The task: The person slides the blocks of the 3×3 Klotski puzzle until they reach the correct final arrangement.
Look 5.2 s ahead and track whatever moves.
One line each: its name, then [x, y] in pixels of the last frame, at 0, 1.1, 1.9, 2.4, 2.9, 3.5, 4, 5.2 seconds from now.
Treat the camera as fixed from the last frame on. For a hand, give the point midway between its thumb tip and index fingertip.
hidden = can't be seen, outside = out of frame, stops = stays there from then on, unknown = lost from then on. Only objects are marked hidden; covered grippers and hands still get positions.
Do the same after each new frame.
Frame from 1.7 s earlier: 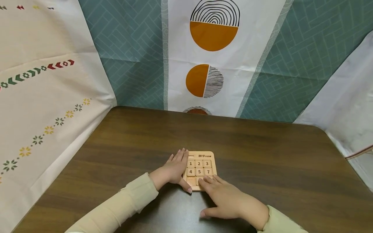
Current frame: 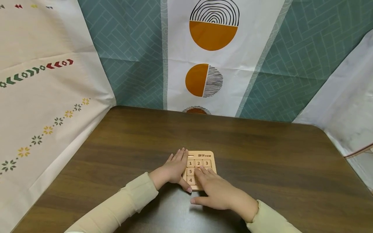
wooden number 5 tile: [191, 172] [191, 172] [191, 172] [191, 172] [191, 172] [192, 173] [200, 172] [201, 170]
wooden number 7 tile: hidden [205, 171] [199, 172] [199, 172] [199, 173] [199, 177] stops
wooden number 8 tile: hidden [200, 180] [200, 180] [208, 180] hidden hidden hidden hidden
right hand: [191, 185] [196, 184] [199, 189] [203, 194] [194, 188] [186, 188] [195, 187] [195, 197]

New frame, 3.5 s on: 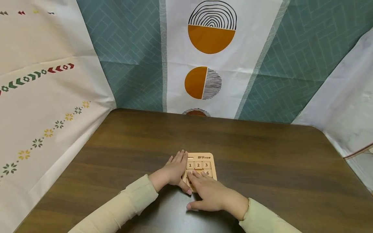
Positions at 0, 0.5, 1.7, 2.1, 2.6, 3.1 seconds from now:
wooden number 5 tile: [191, 173] [199, 173] stops
wooden number 7 tile: [199, 179] [199, 182] [199, 182] [191, 182] [192, 179] [192, 179]
right hand: [186, 190] [195, 189] [194, 199] [187, 199] [204, 196] unknown

